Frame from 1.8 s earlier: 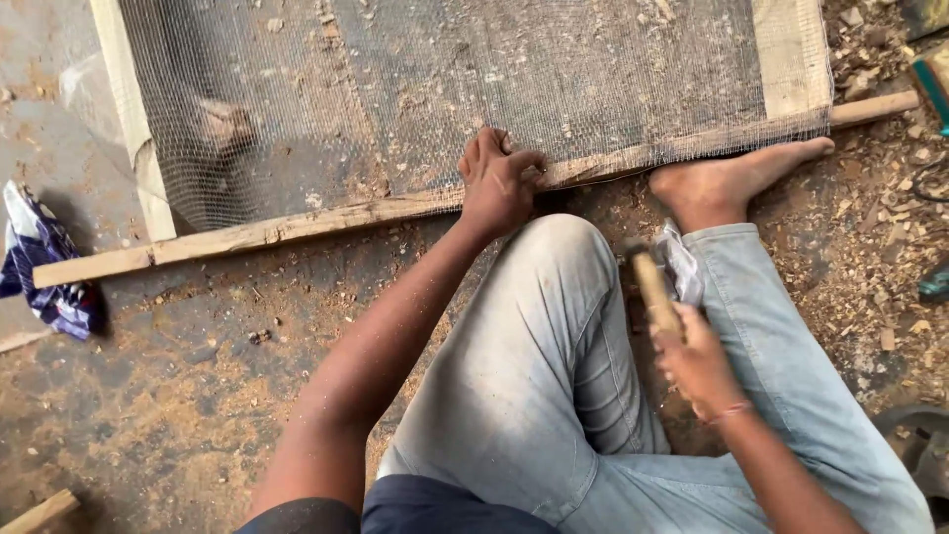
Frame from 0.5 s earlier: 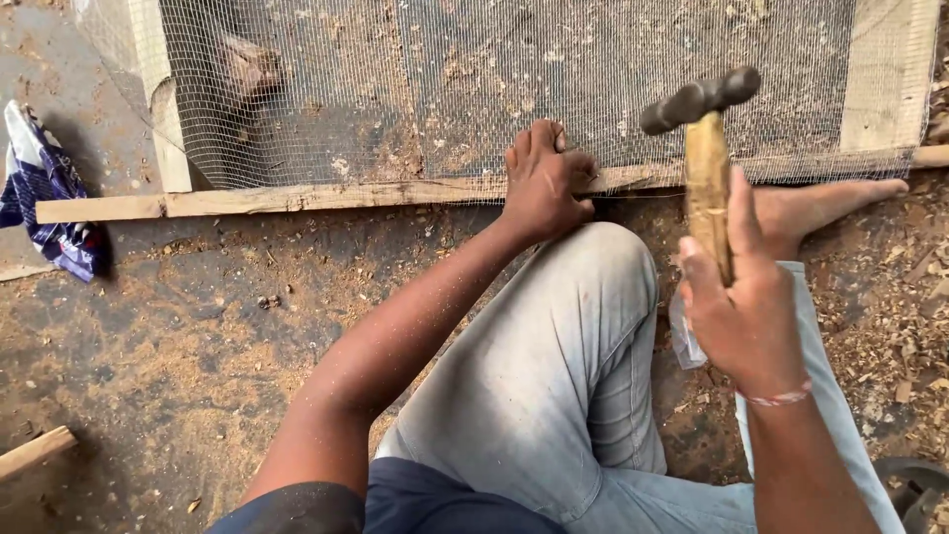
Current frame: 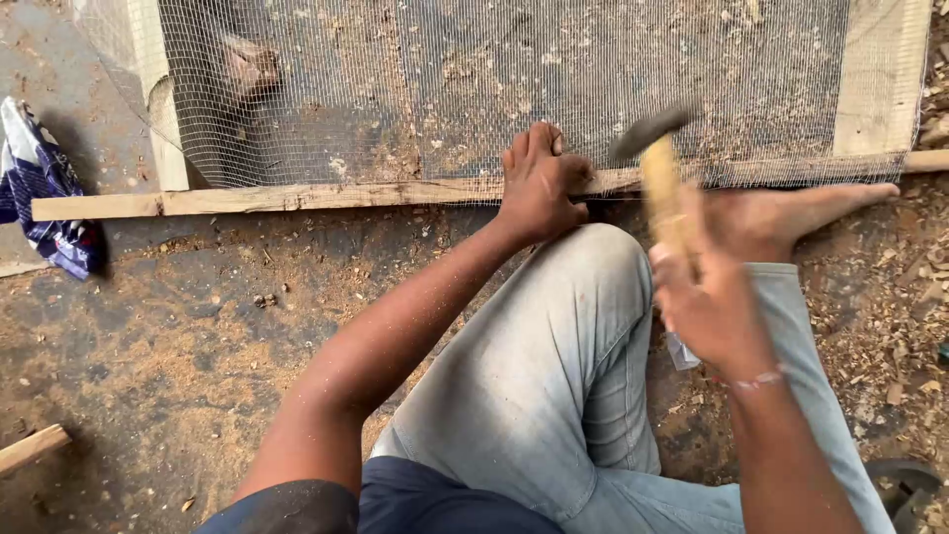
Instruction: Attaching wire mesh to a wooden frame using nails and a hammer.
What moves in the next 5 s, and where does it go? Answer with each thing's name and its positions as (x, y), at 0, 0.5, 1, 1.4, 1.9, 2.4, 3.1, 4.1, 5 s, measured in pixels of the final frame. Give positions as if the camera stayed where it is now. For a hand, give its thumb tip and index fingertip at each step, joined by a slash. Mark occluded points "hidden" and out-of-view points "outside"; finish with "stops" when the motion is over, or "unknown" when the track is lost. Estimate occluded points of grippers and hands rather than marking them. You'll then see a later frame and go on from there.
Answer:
ball-peen hammer with wooden handle: (664, 193) (700, 163) (649, 207) (851, 129) (872, 171) (845, 211) (633, 212) (668, 207) (622, 219)
left hand: (576, 210)/(584, 176) (569, 201)/(579, 175) (555, 201)/(568, 125) (549, 184)/(568, 126) (553, 183)/(565, 125) (544, 185)/(561, 127) (545, 190)/(560, 129) (540, 180)/(550, 120) (516, 197)/(539, 126)
right hand: (660, 251)/(703, 183) (682, 233)/(738, 157) (675, 248)/(698, 181) (752, 214)/(778, 161) (718, 266)/(721, 242) (773, 257)/(873, 221) (643, 262)/(653, 209) (680, 235)/(663, 211) (653, 253)/(654, 228)

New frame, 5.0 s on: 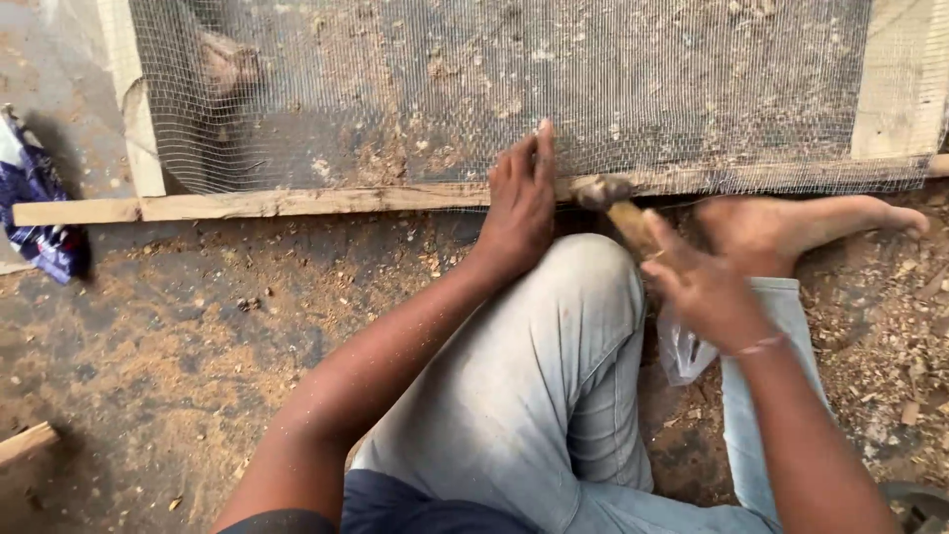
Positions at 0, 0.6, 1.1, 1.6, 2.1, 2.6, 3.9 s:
ball-peen hammer with wooden handle: (629, 223) (680, 232) (868, 345) (874, 338) (877, 330) hidden hidden
wooden frame with wire mesh: (512, 89) (512, 89) outside outside (477, 7) (515, 51) (554, 42)
left hand: (518, 199)/(540, 126) (534, 200)/(547, 122) (129, 197)/(69, 201) (154, 209)/(153, 226) (190, 255)/(190, 257) (485, 267)/(466, 168) (450, 233)/(460, 191)
right hand: (660, 259)/(663, 231) (687, 281)/(709, 223) (835, 396)/(900, 356) (859, 373)/(909, 332) (868, 342)/(877, 321) (704, 293)/(695, 271) (703, 317)/(703, 297)

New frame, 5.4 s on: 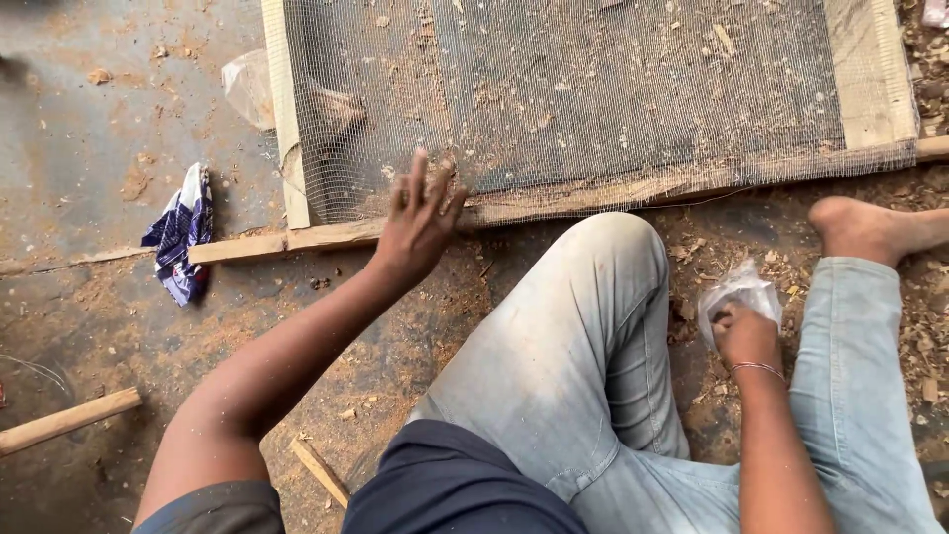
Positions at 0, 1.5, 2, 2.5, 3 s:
left hand: (436, 217)/(464, 176) (450, 220)/(461, 205) (443, 217)/(456, 206) (447, 217)/(458, 205) (449, 218)/(450, 212)
right hand: (717, 325)/(723, 306) (763, 275)/(760, 261) (480, 182)/(481, 181) (482, 184)/(486, 186) (483, 198)/(489, 201)

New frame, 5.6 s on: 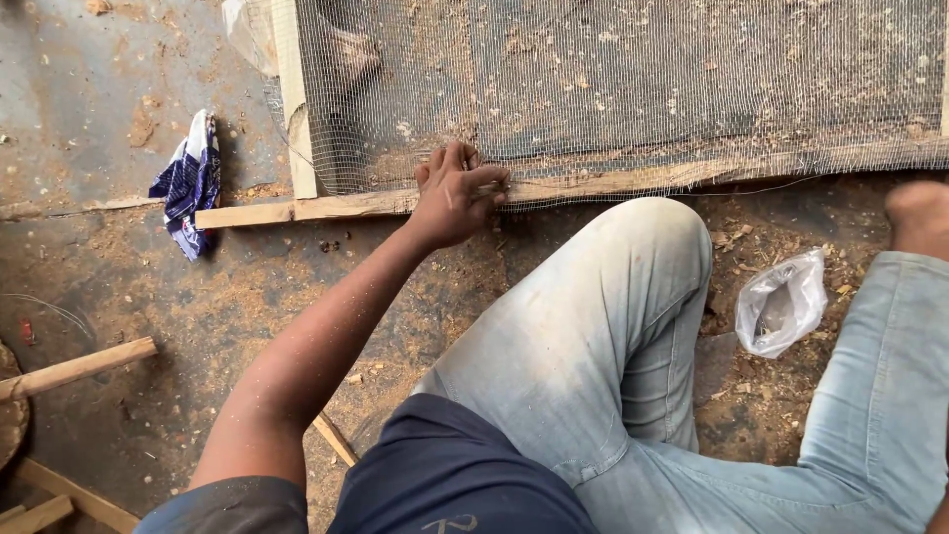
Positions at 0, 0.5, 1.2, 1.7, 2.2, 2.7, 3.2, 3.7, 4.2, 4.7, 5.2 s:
ball-peen hammer with wooden handle: hidden hidden hidden (502, 225) (504, 225) (489, 235) (494, 245) (494, 251) (502, 250) (508, 250) (494, 261)
left hand: (504, 200)/(504, 183) (500, 204)/(504, 185) (496, 201)/(502, 189) (493, 193)/(501, 178) (490, 197)/(500, 184) (488, 200)/(499, 186) (485, 199)/(478, 152) (486, 198)/(478, 151) (474, 203)/(480, 153) (457, 207)/(480, 157) (464, 206)/(485, 159)

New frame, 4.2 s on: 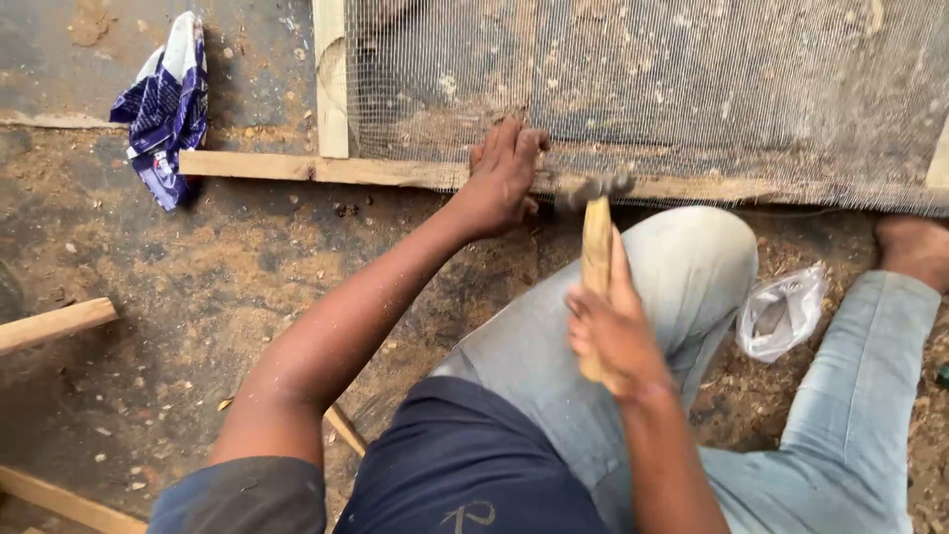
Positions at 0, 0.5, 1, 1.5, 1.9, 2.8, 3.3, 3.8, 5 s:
ball-peen hammer with wooden handle: (596, 255) (594, 252) (565, 255) (628, 406) (647, 436) stops
wooden frame with wire mesh: (645, 77) (645, 77) (645, 77) (645, 77) (662, 44) (652, 26) outside outside (728, 83)
left hand: (522, 188)/(546, 137) (502, 189)/(543, 141) (508, 189)/(546, 144) (402, 238)/(335, 190) (304, 213)/(282, 193) (330, 323)/(292, 301) (473, 308)/(440, 277) (512, 266)/(464, 243) (521, 228)/(555, 204)
right hand: (584, 285)/(629, 226) (565, 290)/(614, 229) (555, 300)/(590, 247) (636, 457)/(673, 407) (851, 313)/(835, 291) (860, 228)/(849, 217) (907, 149)/(884, 135) (776, 326)/(764, 316) (777, 358)/(766, 345)

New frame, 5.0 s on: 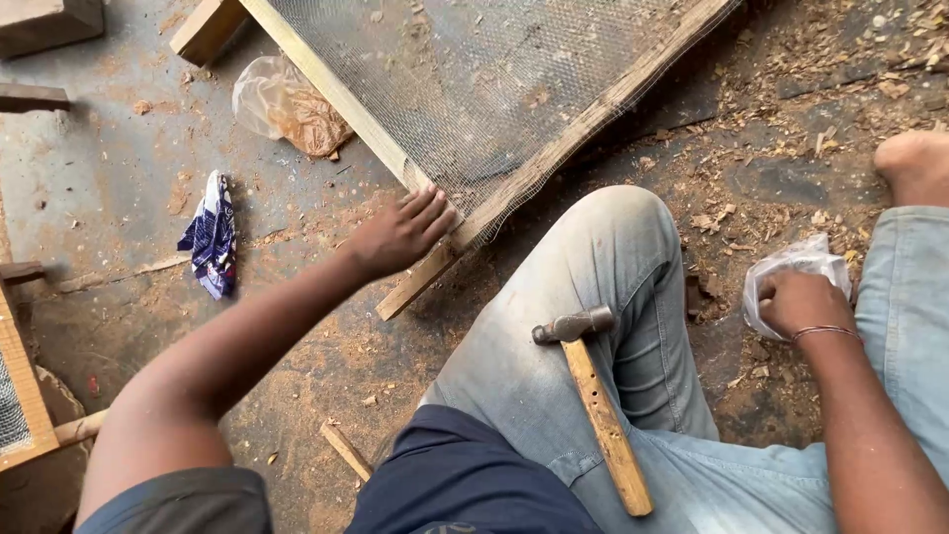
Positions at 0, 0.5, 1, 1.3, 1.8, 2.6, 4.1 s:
small metal nail: hidden hidden hidden hidden (516, 96) (492, 132) (495, 148)
left hand: (432, 232)/(453, 206) (466, 229)/(449, 197) (453, 235)/(450, 208) (459, 234)/(450, 207) (464, 201)/(469, 165) (493, 176)/(484, 156) (493, 171)/(480, 163)
right hand: (770, 305)/(758, 295) (760, 283)/(754, 270) (773, 264)/(781, 258) (718, 225)/(725, 219) (526, 100)/(528, 93) (496, 124)/(497, 119) (498, 141)/(507, 136)

